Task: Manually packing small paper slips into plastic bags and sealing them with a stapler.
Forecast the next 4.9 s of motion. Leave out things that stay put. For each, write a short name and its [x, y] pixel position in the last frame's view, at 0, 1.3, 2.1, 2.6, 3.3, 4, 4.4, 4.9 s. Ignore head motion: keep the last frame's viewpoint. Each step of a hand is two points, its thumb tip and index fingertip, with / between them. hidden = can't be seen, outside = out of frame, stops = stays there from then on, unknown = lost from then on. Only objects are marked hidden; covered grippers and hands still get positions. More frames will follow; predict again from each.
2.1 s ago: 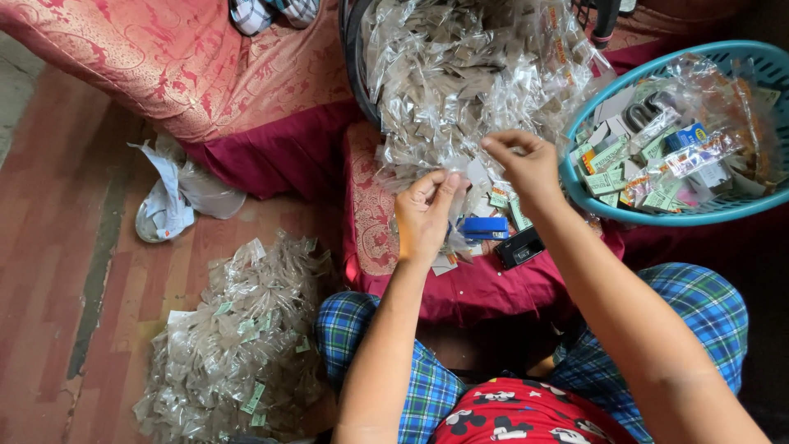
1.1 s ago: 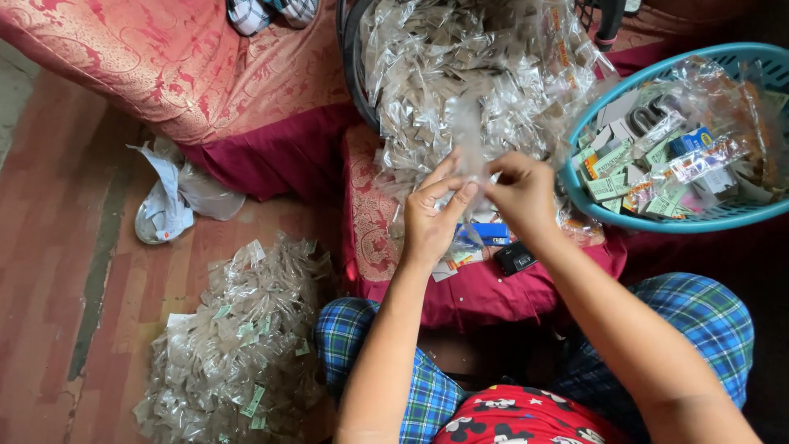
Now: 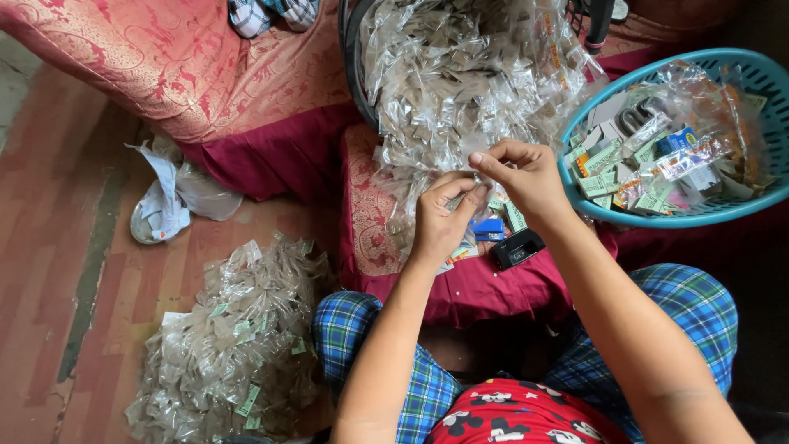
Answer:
bunch of clear plastic sachets: [472, 187] [478, 196] [474, 203] [420, 189] [464, 189] [454, 195] [457, 210] [463, 205]
left hand: [484, 186]/[486, 193] [460, 172]/[470, 179] [469, 176]/[482, 184] [413, 162]/[422, 167] [468, 179]/[474, 183] [439, 170]/[449, 171] [461, 175]/[468, 178] [458, 176]/[471, 175]
right hand: [468, 160]/[474, 167] [491, 153]/[490, 154] [475, 166]/[478, 162] [493, 151]/[498, 143] [472, 144]/[475, 132] [452, 176]/[460, 147] [455, 174]/[456, 165] [462, 164]/[461, 160]

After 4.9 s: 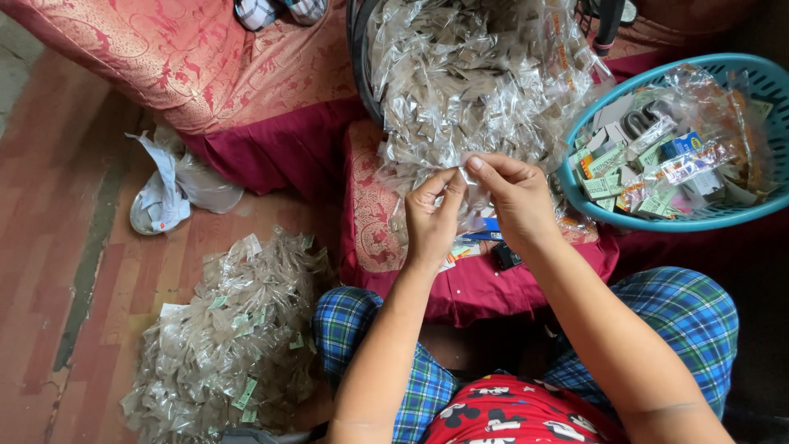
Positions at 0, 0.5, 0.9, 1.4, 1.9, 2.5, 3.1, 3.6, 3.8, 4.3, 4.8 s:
blue stapler: [483, 231] [483, 231] [483, 231] [483, 231] [483, 231] [483, 231] [483, 231] [483, 231] [483, 231] [460, 225] [486, 101]
bunch of clear plastic sachets: [469, 203] [472, 202] [548, 211] [605, 158] [629, 164] [645, 162] [561, 218] [493, 225] [471, 236] [365, 197] [425, 216]
white paper card: [478, 172] [478, 172] [478, 172] [478, 172] [478, 177] [503, 102] [492, 154] [485, 169] [475, 171] [387, 149] [439, 162]
left hand: [465, 174]/[477, 173] [450, 167]/[467, 167] [509, 221]/[560, 222] [451, 189]/[452, 172] [472, 171]/[459, 172] [486, 112]/[482, 105] [479, 173]/[482, 164] [475, 183]/[478, 181] [476, 181]/[469, 203] [389, 163]/[386, 188] [434, 177]/[432, 196]
right hand: [469, 162]/[467, 158] [477, 166]/[475, 162] [580, 118]/[570, 119] [667, 100]/[651, 111] [612, 125]/[607, 135] [587, 121]/[590, 119] [493, 166]/[559, 107] [485, 176]/[487, 165] [476, 173]/[478, 167] [473, 234]/[473, 216] [473, 98]/[478, 69]

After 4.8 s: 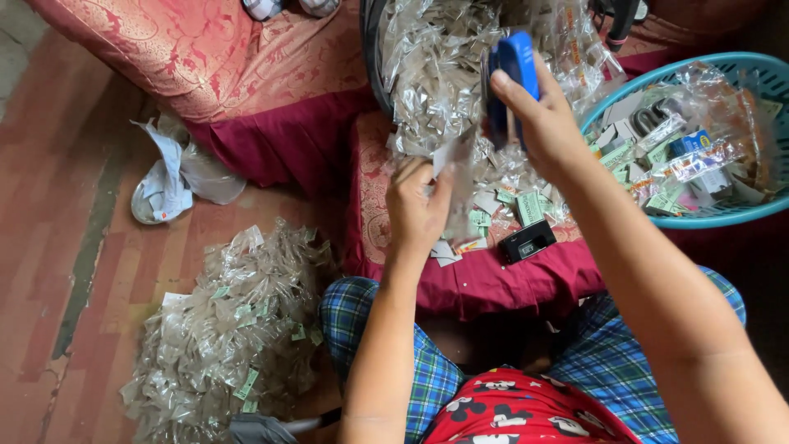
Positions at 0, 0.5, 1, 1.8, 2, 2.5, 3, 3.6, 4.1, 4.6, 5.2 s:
blue stapler: [510, 84] [494, 112] [487, 119] [490, 218] stops
bunch of clear plastic sachets: [459, 191] [472, 183] [478, 204] [391, 180] [416, 193] [488, 247] stops
white paper card: [454, 150] [468, 151] [470, 162] [383, 144] [403, 147] hidden hidden hidden hidden hidden hidden
bunch of clear plastic sachets: hidden hidden hidden hidden hidden hidden [456, 167] [467, 176] [458, 192] [441, 198] [490, 197]
left hand: [449, 165]/[445, 185] [472, 171]/[465, 183] [481, 175]/[461, 189] [374, 159]/[370, 177] [395, 165]/[388, 176] [509, 191]/[507, 179] [456, 158]/[469, 145] [457, 158]/[464, 154] [458, 158]/[456, 154] [430, 155]/[412, 143] [485, 170]/[471, 135]
right hand: [494, 83]/[497, 56] [490, 73]/[494, 112] [500, 71]/[505, 120] [476, 191]/[483, 178] [499, 194]/[505, 167] [500, 165]/[505, 163] [552, 202]/[554, 205] [507, 163]/[512, 159] [464, 220]/[464, 215] [458, 230]/[463, 236] [495, 170]/[537, 121]

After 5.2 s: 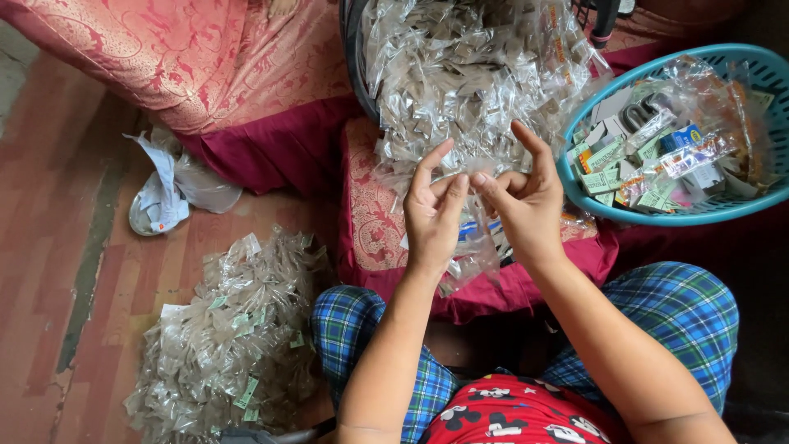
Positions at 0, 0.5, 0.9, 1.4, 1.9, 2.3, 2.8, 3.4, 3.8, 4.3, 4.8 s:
bunch of clear plastic sachets: [473, 203] [479, 197] [473, 203] [413, 184] [451, 178] [448, 195] [445, 190] [450, 199] [461, 197] [445, 186] [446, 185]
left hand: [465, 177]/[450, 142] [475, 181]/[449, 135] [475, 178]/[483, 181] [405, 161]/[413, 165] [447, 171]/[449, 174] [456, 178]/[461, 185] [430, 165]/[439, 170] [453, 171]/[458, 174] [463, 172]/[469, 173] [448, 169]/[453, 177] [447, 170]/[450, 177]
right hand: [477, 177]/[517, 125] [479, 171]/[482, 159] [469, 160]/[473, 159] [497, 127]/[516, 113] [466, 149]/[476, 148] [477, 173]/[465, 155] [458, 160]/[462, 149] [445, 166]/[449, 159] [456, 166]/[463, 166] [508, 133]/[513, 122] [525, 100]/[519, 91]

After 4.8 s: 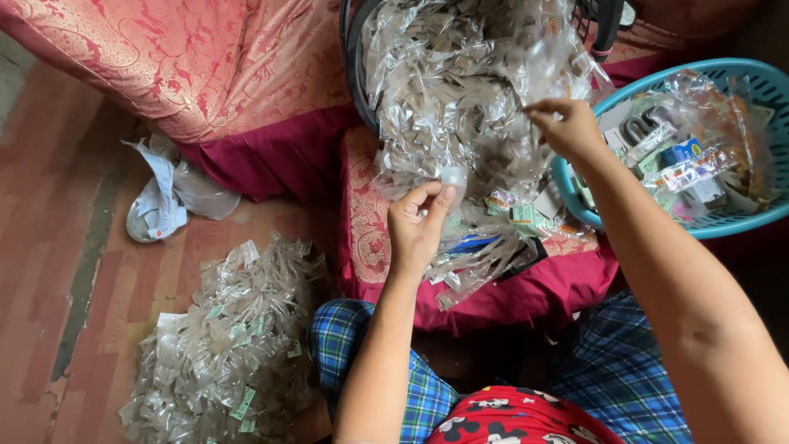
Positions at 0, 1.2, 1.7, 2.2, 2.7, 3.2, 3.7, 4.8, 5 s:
bunch of clear plastic sachets: [481, 269] [481, 269] [481, 269] [481, 269] [481, 269] [481, 269] [481, 269] [481, 269] [512, 254]
bunch of clear plastic sachets: [451, 203] [462, 198] [447, 216] [452, 216] [411, 198] [431, 201] [444, 208] [514, 203] [602, 203]
left hand: [452, 189]/[455, 195] [470, 198]/[472, 207] [437, 191]/[444, 195] [443, 188]/[454, 193] [405, 181]/[414, 191] [429, 185]/[432, 194] [439, 187]/[445, 191] [531, 230]/[527, 224] [532, 245]/[521, 215]
right hand: [529, 116]/[523, 107] [461, 175]/[457, 148] [438, 191]/[452, 153] [450, 175]/[452, 173] [523, 152]/[539, 147] [489, 125]/[496, 127] [442, 189]/[452, 155] [525, 170]/[521, 174] [646, 157]/[627, 162]

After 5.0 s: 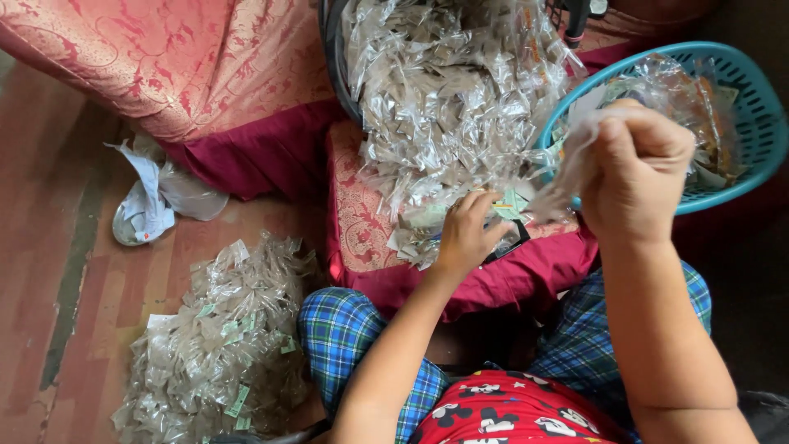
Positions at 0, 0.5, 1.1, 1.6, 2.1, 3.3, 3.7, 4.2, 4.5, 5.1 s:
blue stapler: [452, 229] [452, 229] [452, 229] [452, 229] [452, 229] [443, 229] [498, 115] [467, 136] [469, 140] [479, 146]
bunch of clear plastic sachets: [493, 234] [463, 216] [445, 201] [455, 204] [454, 217] [396, 193] [423, 198] [446, 212] [453, 207] [461, 217]
white paper card: hidden [459, 177] [447, 157] [453, 158] [455, 159] [388, 148] [422, 155] [445, 167] [454, 175] [460, 175]
bunch of clear plastic sachets: [567, 170] [631, 216] [468, 217] [469, 218] [463, 226] [404, 201] [429, 206] [452, 220] [459, 214] [468, 224]
left hand: [512, 225]/[501, 196] [452, 183]/[451, 181] [431, 175]/[443, 186] [438, 183]/[446, 189] [446, 182]/[440, 205] [383, 170]/[381, 195] [418, 176]/[419, 185] [445, 183]/[443, 201] [451, 188]/[450, 206] [458, 195]/[453, 208]
right hand: [604, 123]/[588, 131] [668, 112]/[661, 118] [454, 173]/[486, 122] [449, 175]/[502, 121] [448, 175]/[454, 159] [457, 236]/[450, 217] [484, 134]/[489, 106] [456, 107]/[458, 139] [490, 98]/[466, 141] [511, 103]/[472, 139]

